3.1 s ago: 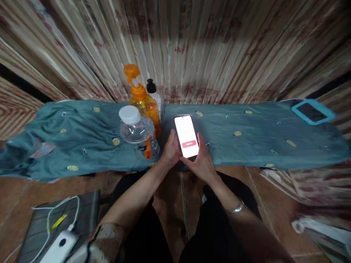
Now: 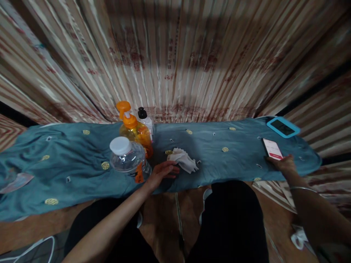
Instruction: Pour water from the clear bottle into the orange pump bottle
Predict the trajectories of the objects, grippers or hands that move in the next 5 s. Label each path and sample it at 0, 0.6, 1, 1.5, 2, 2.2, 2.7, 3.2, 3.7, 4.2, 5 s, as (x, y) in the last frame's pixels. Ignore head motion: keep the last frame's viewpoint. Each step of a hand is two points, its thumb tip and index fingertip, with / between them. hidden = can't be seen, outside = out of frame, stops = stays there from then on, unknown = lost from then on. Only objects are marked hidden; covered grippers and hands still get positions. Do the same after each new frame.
white tissue: (183, 160) (183, 160) (173, 159) (165, 177) (145, 210) (151, 219) outside (145, 206) (163, 168) stops
left hand: (173, 165)/(176, 164) (173, 189)/(176, 182) (165, 190)/(167, 188) (165, 185)/(164, 166) (160, 193)/(166, 183) (159, 188)/(165, 180) (172, 221)/(176, 194) (156, 190)/(159, 183) (131, 193)/(123, 173) (149, 175)/(133, 153) (146, 175)/(137, 162)

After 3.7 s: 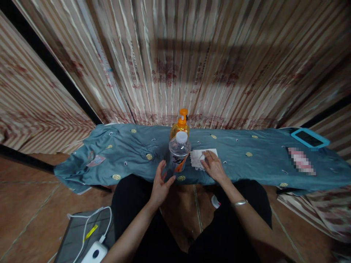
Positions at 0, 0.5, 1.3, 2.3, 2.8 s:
left hand: (176, 175)/(165, 161) (187, 165)/(173, 147) (183, 166)/(175, 155) stops
right hand: (201, 160)/(203, 153) (199, 162)/(200, 155) (192, 166)/(195, 156) (177, 151)/(180, 138) (169, 142)/(174, 138)

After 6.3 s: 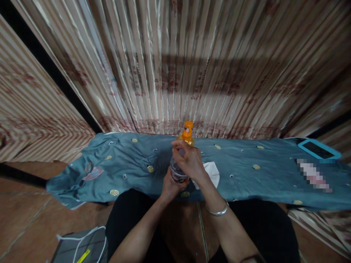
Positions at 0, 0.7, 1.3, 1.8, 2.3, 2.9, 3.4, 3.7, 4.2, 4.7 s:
right hand: (172, 149)/(170, 144) (171, 155)/(174, 141) (167, 144)/(168, 139) (167, 149)/(166, 146) (179, 157)/(185, 142) (182, 158)/(191, 135) (188, 159)/(197, 138) (177, 161)/(186, 137) (178, 160)/(186, 138) (178, 157)/(181, 141)

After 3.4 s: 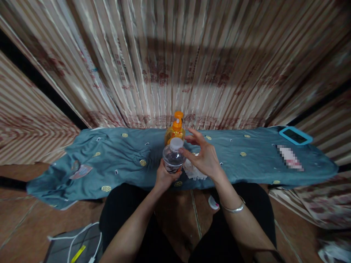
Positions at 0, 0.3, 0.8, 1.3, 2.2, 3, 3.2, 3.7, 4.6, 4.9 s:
white bottle cap: (177, 144) (176, 145) (176, 144) (177, 144) (199, 148) (199, 147) (199, 147) hidden hidden hidden
orange soap bottle: (175, 134) (175, 134) (175, 134) (175, 134) (175, 134) (175, 134) (175, 134) (175, 134) (182, 135) (205, 143)
orange pump head with tube: (178, 120) (178, 120) (178, 120) (178, 120) (178, 120) (178, 120) (178, 120) (178, 120) (192, 115) (221, 113)
left hand: (181, 172)/(171, 159) (181, 171)/(171, 159) (181, 171)/(170, 160) (181, 171)/(171, 160) (181, 172)/(170, 161) (182, 172)/(163, 154) (183, 174)/(163, 153) (181, 173)/(163, 154) (183, 174)/(161, 152) (178, 184)/(153, 160)
right hand: (178, 150)/(187, 129) (168, 152)/(176, 128) (169, 151)/(176, 129) (169, 149)/(171, 133) (196, 147)/(199, 144) (195, 146)/(197, 141) (191, 144)/(194, 138) (178, 132)/(181, 122) (181, 123)/(186, 122) (207, 122)/(208, 120)

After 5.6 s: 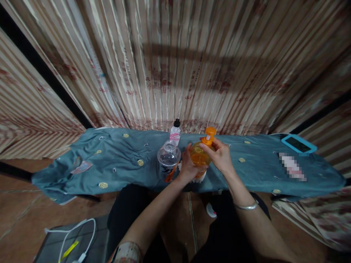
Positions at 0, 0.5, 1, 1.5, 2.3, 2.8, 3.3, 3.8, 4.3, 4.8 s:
orange pump head with tube: (209, 137) (213, 137) (213, 140) (212, 142) stops
left hand: (209, 167)/(193, 146) (211, 166)/(196, 148) (208, 168)/(194, 149) (204, 170)/(194, 152) stops
right hand: (198, 144)/(201, 142) (202, 146)/(208, 137) (202, 148)/(208, 141) (202, 148)/(207, 142) (202, 149)/(211, 141) (202, 149)/(212, 142) stops

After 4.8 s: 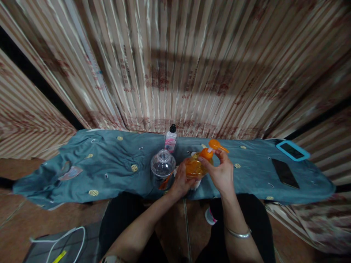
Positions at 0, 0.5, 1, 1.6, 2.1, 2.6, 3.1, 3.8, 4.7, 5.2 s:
orange pump head with tube: (210, 150) (210, 150) (210, 150) (219, 145) (239, 135) (303, 143) outside (211, 151) (215, 151) (215, 151)
left hand: (198, 178)/(189, 160) (198, 178)/(189, 159) (198, 178)/(190, 159) (199, 178)/(190, 159) (199, 178)/(189, 159) (198, 178)/(189, 160) (197, 178)/(188, 158) (199, 179)/(188, 159) (199, 182)/(184, 157) (194, 208)/(184, 180)
right hand: (200, 156)/(210, 151) (200, 157)/(208, 149) (202, 157)/(206, 150) (205, 151)/(209, 146) (218, 144)/(226, 139) (271, 141)/(277, 140) (330, 149)/(337, 140) (205, 157)/(204, 151) (215, 167)/(211, 155) (193, 173)/(199, 161)

